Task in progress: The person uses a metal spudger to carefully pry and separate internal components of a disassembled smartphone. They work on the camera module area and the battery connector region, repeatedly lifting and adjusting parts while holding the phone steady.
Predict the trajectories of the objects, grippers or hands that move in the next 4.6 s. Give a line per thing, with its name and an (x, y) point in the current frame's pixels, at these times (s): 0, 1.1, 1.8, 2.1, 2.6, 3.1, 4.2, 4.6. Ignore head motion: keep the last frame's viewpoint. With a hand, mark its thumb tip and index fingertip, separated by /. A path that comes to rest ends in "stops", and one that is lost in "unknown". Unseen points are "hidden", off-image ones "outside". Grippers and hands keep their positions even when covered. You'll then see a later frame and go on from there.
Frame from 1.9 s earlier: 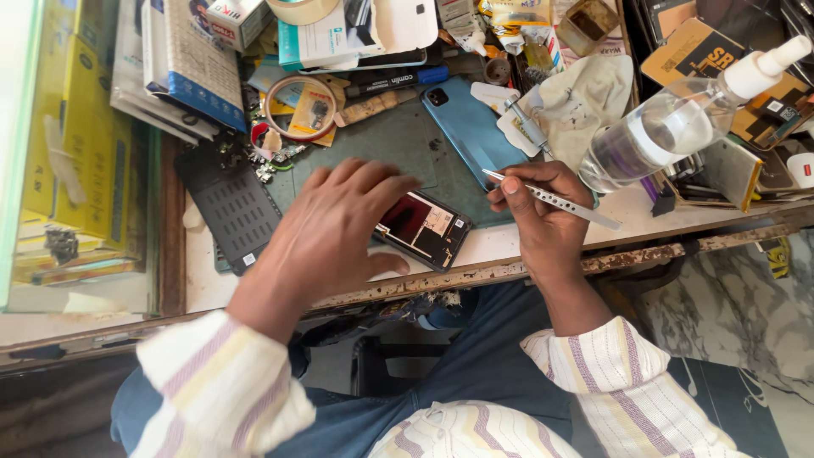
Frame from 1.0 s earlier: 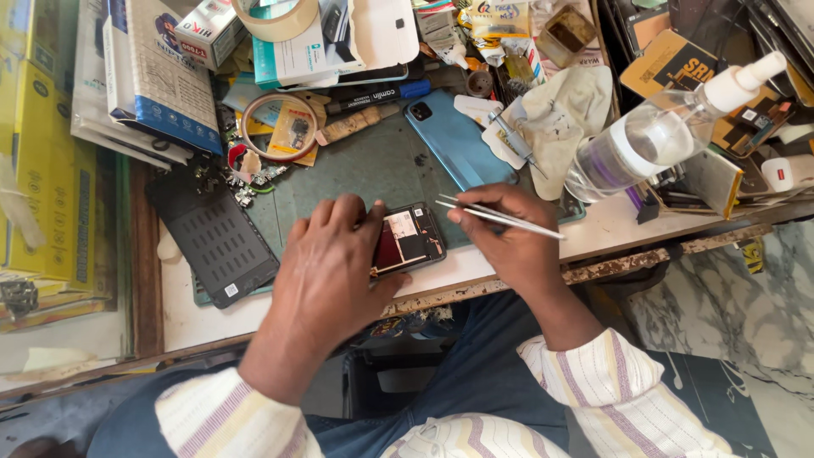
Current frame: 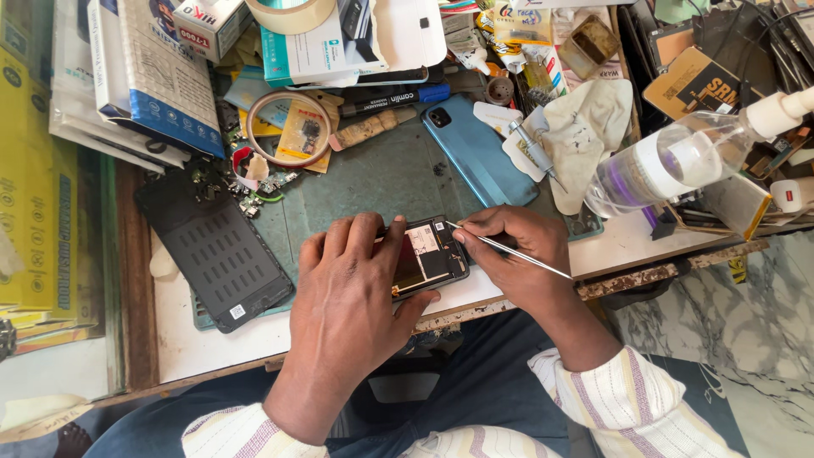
metal tweezers (prying tool): (510, 251) (506, 256) (520, 228) (514, 241) (506, 238) (516, 229) (543, 253) (556, 245)
left hand: (435, 301)/(396, 221) (430, 301)/(392, 224) (432, 302)/(395, 223) (432, 302)/(394, 223) (432, 303)/(397, 224) (431, 302)/(394, 222) (448, 302)/(425, 227) (502, 370)/(449, 357)
right hand: (459, 232)/(471, 233) (458, 232)/(471, 231) (464, 228)/(470, 219) (460, 229)/(475, 231) (454, 230)/(467, 227) (460, 228)/(470, 219) (488, 260)/(497, 245) (522, 273)/(513, 254)

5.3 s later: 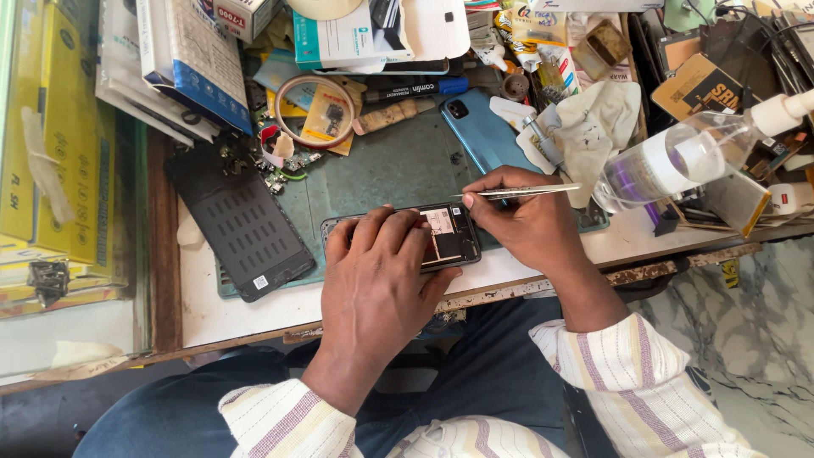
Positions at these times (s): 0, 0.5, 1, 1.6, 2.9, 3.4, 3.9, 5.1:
metal tweezers (prying tool): (519, 191) (537, 185) (571, 199) (567, 198) (499, 143) (494, 138) (491, 146) (520, 166)
right hand: (467, 201)/(470, 195) (479, 194)/(481, 185) (505, 185)/(496, 176) (505, 200)/(493, 185) (470, 182)/(469, 184) (470, 178)/(466, 183) (467, 189)/(467, 194) (481, 203)/(481, 197)

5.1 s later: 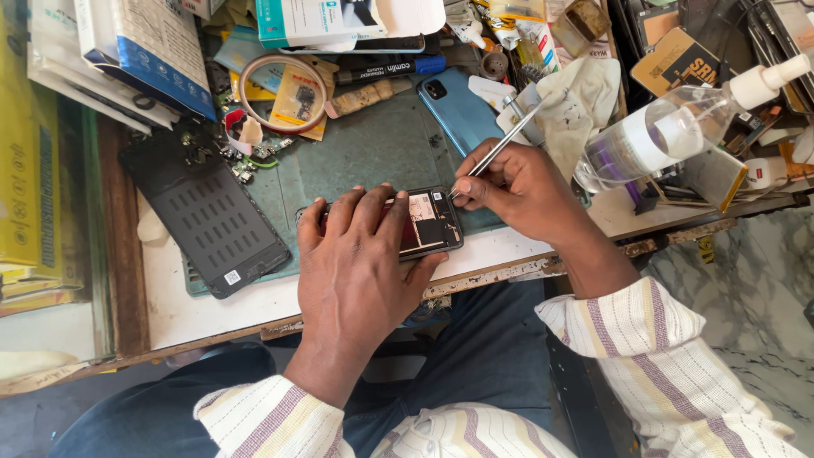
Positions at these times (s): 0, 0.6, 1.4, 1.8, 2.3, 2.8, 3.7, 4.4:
metal tweezers (prying tool): (500, 146) (501, 148) (502, 150) (537, 161) (466, 194) (440, 191) (600, 303) (612, 280)
left hand: (440, 261)/(399, 198) (438, 262)/(397, 199) (437, 260)/(397, 198) (437, 260)/(397, 197) (440, 261)/(399, 196) (440, 257)/(380, 178) (467, 327)/(436, 259) (500, 388)/(458, 386)
right hand: (462, 185)/(461, 180) (459, 186)/(461, 185) (461, 189)/(463, 187) (482, 183)/(479, 175) (461, 206)/(456, 193) (453, 207)/(453, 182) (579, 312)/(535, 322) (594, 285)/(561, 296)

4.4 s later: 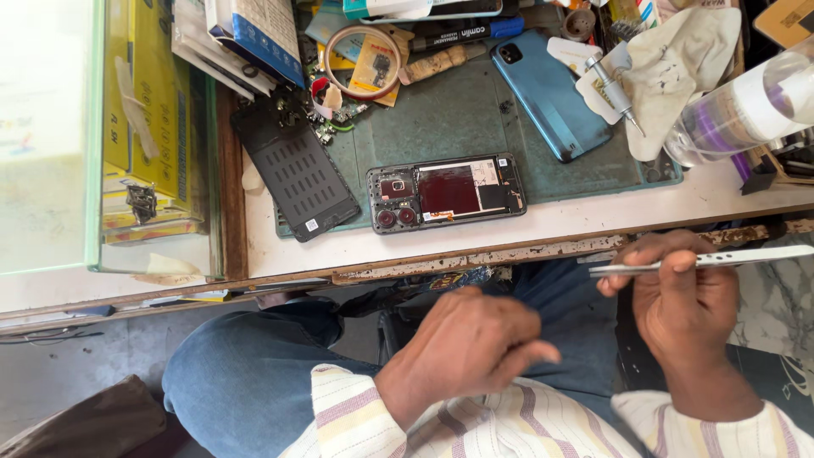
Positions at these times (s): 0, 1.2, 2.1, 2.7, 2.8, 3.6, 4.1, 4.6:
disassembled black smartphone: (446, 192) (450, 191) (437, 229) stops
metal tweezers (prying tool): (702, 260) (577, 313) (590, 229) (553, 219) (552, 223) (564, 206) (551, 210) (560, 212)
left hand: (555, 356)/(512, 350) (463, 238)/(457, 152) (472, 254)/(428, 169) (478, 265)/(423, 185) (478, 264)/(423, 186) (472, 268)/(424, 186) stops
right hand: (678, 264)/(637, 274) (530, 306)/(531, 294) (539, 214)/(547, 199) (505, 207)/(514, 200) (503, 208)/(513, 201) (511, 204)/(522, 201) (501, 201)/(511, 197) (506, 206)/(516, 200)

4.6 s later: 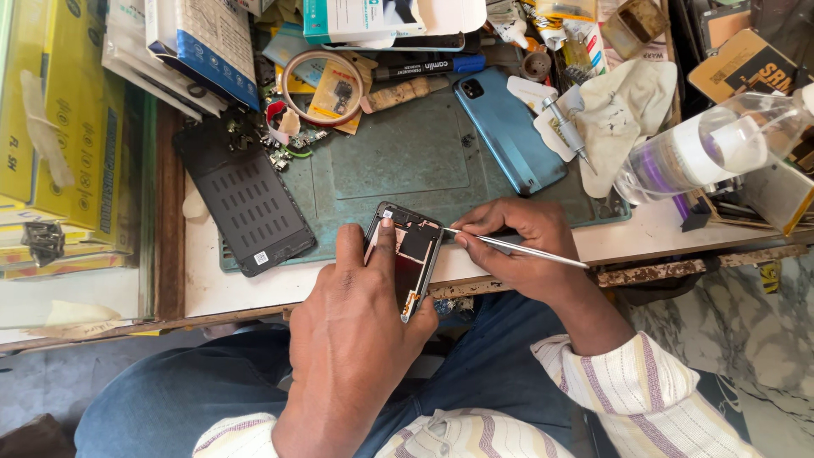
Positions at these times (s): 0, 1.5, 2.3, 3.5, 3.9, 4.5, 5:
disassembled black smartphone: (399, 268) (397, 268) (397, 263) (391, 242) (410, 223) (417, 218) (409, 218)
metal tweezers (prying tool): (516, 248) (524, 233) (465, 241) (507, 309) (524, 292) (557, 259) (552, 257)
left hand: (430, 308)/(383, 220) (430, 308)/(384, 221) (425, 302)/(380, 218) (420, 298)/(380, 194) (433, 278)/(401, 194) (417, 253)/(444, 184) outside
right hand: (465, 240)/(475, 235) (469, 220)/(475, 213) (435, 210)/(444, 197) (475, 323)/(462, 311) (463, 279)/(447, 269) (516, 228)/(508, 212) (480, 228)/(479, 217)

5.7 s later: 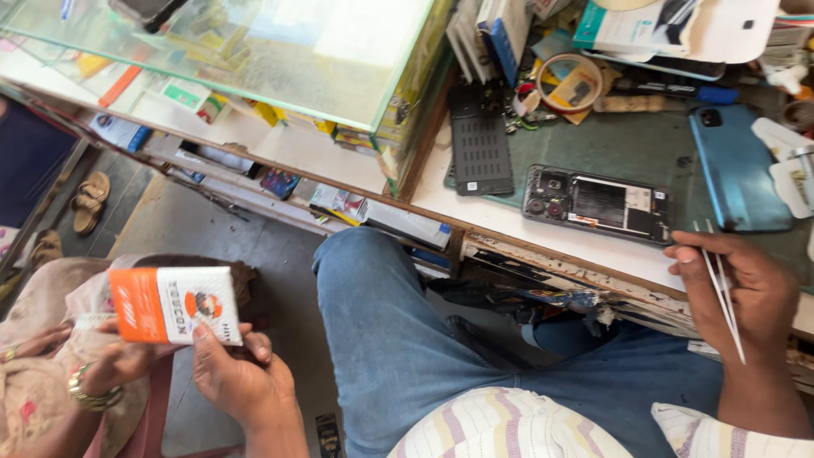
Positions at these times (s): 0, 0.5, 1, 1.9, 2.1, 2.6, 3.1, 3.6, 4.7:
metal tweezers (prying tool): (721, 294) (730, 295) (759, 290) (727, 306) (727, 303) (708, 308) (703, 302) (724, 296) (705, 297)
orange and white packet: (174, 305) (307, 47) (356, 55) hidden hidden hidden hidden hidden hidden
left hand: (190, 329)/(217, 317) (263, 64)/(280, 92) unknown
right hand: (679, 251)/(680, 242) (693, 249)/(690, 226) (718, 249)/(732, 230) (682, 275)/(693, 255) (684, 273)/(699, 254) (676, 269)/(694, 269) (674, 261)/(688, 262) (682, 258)/(692, 255) (678, 253)/(693, 260)

